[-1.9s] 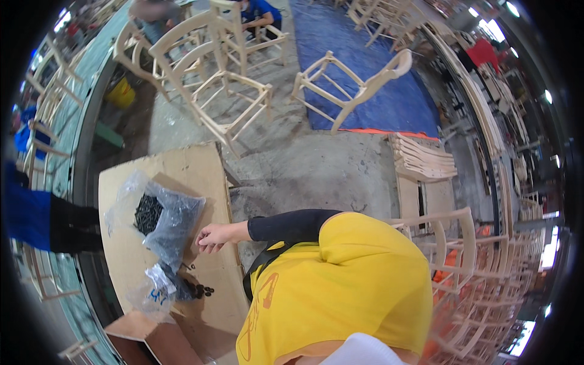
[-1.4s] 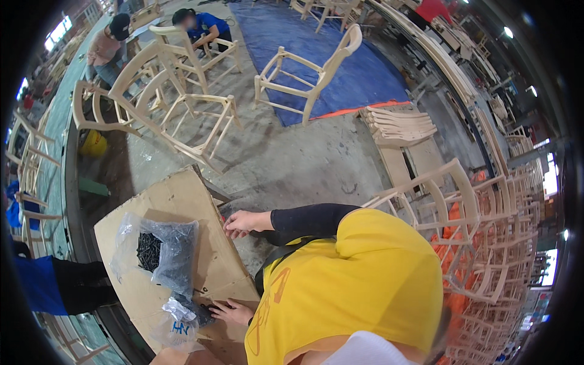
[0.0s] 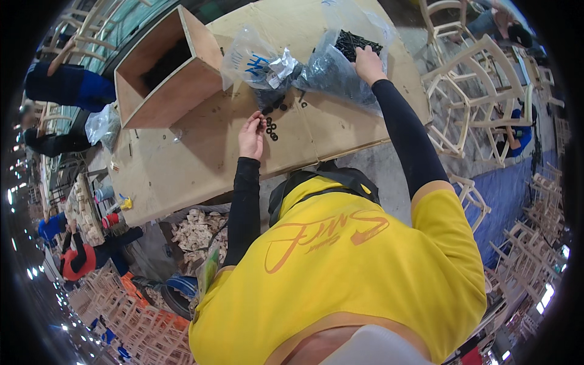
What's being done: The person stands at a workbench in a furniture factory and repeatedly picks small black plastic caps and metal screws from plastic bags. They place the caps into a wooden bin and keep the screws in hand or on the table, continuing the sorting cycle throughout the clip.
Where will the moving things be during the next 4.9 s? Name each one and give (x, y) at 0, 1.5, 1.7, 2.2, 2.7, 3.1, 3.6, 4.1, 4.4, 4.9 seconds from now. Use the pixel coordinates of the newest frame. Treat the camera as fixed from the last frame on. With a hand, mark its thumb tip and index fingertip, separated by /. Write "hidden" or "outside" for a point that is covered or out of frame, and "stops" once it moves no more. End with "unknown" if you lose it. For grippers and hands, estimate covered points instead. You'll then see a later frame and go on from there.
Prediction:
handful of small black ring caps: (259, 122) (258, 118) (263, 109) (259, 108) hidden hidden hidden (244, 131) (246, 130) (240, 134)
small bunch of black screws: hidden (343, 78) (326, 97) (306, 114) (305, 123) (309, 112) (303, 116) (297, 115) stops
left hand: (257, 119)/(260, 114) (274, 110)/(276, 108) (283, 99)/(285, 97) (286, 95)/(286, 95) (282, 107)/(281, 103) (195, 50)/(192, 50) (251, 78)/(256, 75) (277, 109)/(278, 107) (281, 107)/(280, 105) (276, 108)/(272, 105)
right hand: (352, 63)/(359, 53) (342, 63)/(332, 61) (321, 79)/(313, 74) (300, 107)/(295, 104) (298, 108)/(292, 102) (301, 103)/(297, 92) (300, 108)/(293, 97) (291, 108)/(286, 104) (293, 106)/(290, 105) (299, 102)/(293, 102)

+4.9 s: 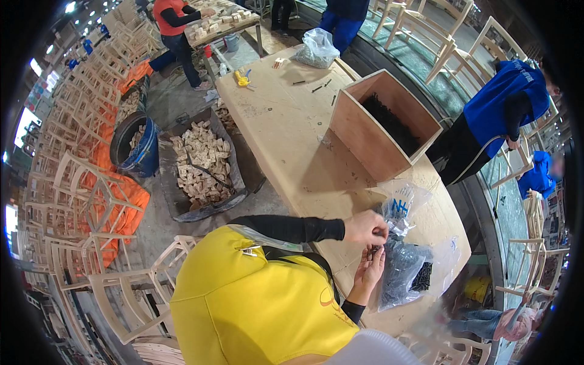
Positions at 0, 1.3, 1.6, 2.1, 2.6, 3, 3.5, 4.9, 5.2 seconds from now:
handful of small black ring caps: (376, 231) (375, 228) (381, 212) (391, 186) (357, 220) (367, 224) (381, 238) hidden hidden
small bunch of black screws: hidden hidden hidden hidden hidden (423, 286) (385, 257) (383, 259) (382, 261)
left hand: (383, 241)/(383, 236) (381, 240)/(382, 236) (391, 236)/(389, 230) (395, 181)/(401, 183) (367, 217)/(370, 221) (377, 228)/(377, 231) (393, 249)/(394, 247) (429, 160)/(431, 159) (396, 236)/(394, 238)
right hand: (382, 250)/(380, 246) (372, 242)/(373, 234) (369, 246)/(376, 238) (409, 274)/(414, 271) (414, 274)/(417, 274) (432, 287)/(430, 283) (394, 257)/(391, 249) (387, 262)/(386, 254) (391, 263)/(384, 256)

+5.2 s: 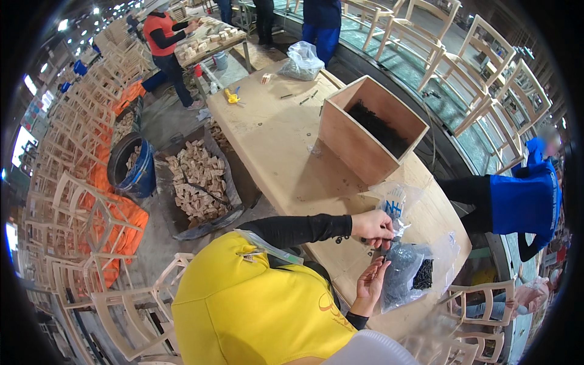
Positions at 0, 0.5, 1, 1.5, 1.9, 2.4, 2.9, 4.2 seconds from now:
handful of small black ring caps: hidden (368, 238) (381, 254) (380, 251) (378, 242) (363, 236) (350, 231) (370, 256)
small bunch of black screws: (381, 263) (368, 253) (372, 273) (379, 269) (374, 265) hidden hidden hidden
small bunch of black screws: hidden hidden hidden hidden hidden hidden (427, 287) (363, 265)
left hand: (391, 236)/(389, 238) (376, 250)/(373, 248) (386, 263)/(382, 261) (383, 262)/(380, 260) (383, 256)/(385, 253) (401, 165)/(408, 166) (360, 228)/(361, 231) (377, 266)/(379, 262)
right hand: (390, 263)/(383, 258) (377, 258)/(369, 255) (383, 274)/(383, 267) (373, 269)/(396, 263) (366, 268)/(390, 263) (417, 274)/(425, 271) (430, 281)/(428, 279) (371, 270)/(367, 265)

